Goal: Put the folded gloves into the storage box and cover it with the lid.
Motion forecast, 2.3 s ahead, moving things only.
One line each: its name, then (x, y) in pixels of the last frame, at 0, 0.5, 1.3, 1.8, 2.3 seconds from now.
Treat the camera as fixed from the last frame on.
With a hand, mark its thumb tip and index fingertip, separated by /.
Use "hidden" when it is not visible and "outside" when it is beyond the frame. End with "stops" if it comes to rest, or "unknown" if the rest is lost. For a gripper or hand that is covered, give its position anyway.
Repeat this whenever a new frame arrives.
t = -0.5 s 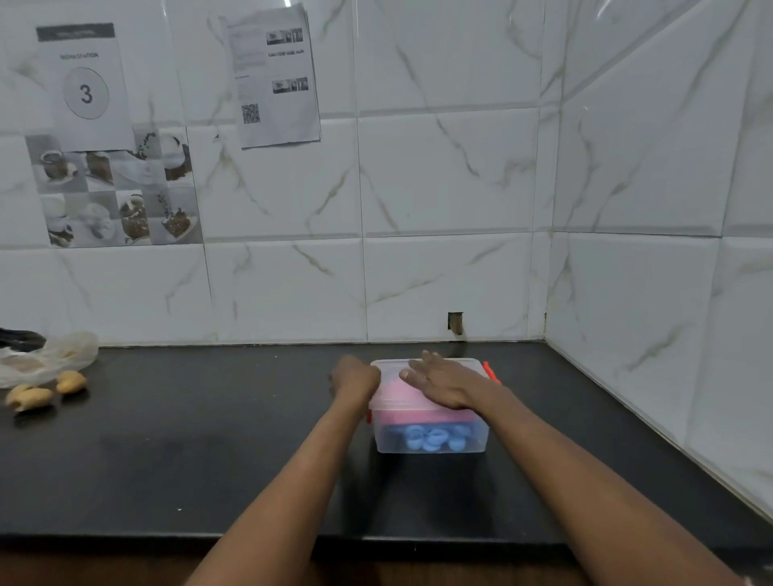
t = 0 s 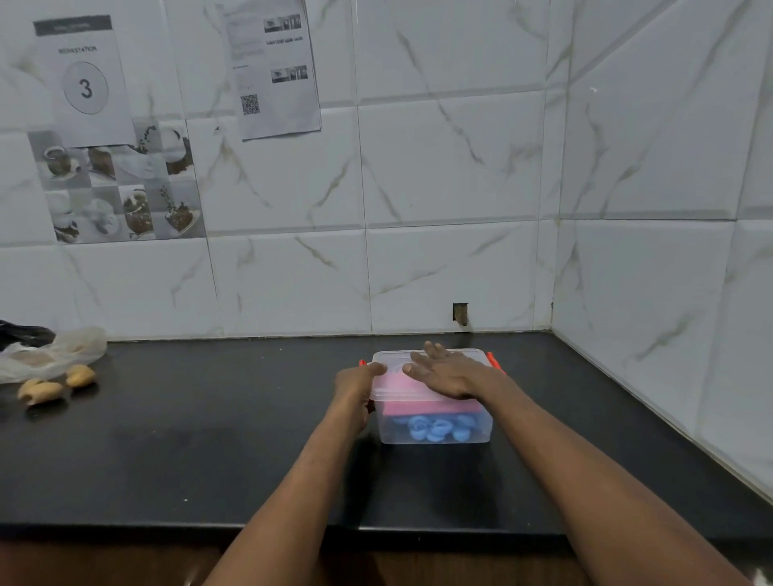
clear plastic storage box: (434, 416) (434, 416) (432, 415) (423, 370) (417, 342)
clear plastic lid: (431, 375) (431, 374) (430, 376) (420, 335) (414, 312)
left hand: (387, 372)/(381, 373) (382, 377)/(389, 374) (414, 395)/(390, 354) unknown
right hand: (407, 367)/(414, 351) (405, 368)/(414, 351) (457, 382)/(464, 355) unknown

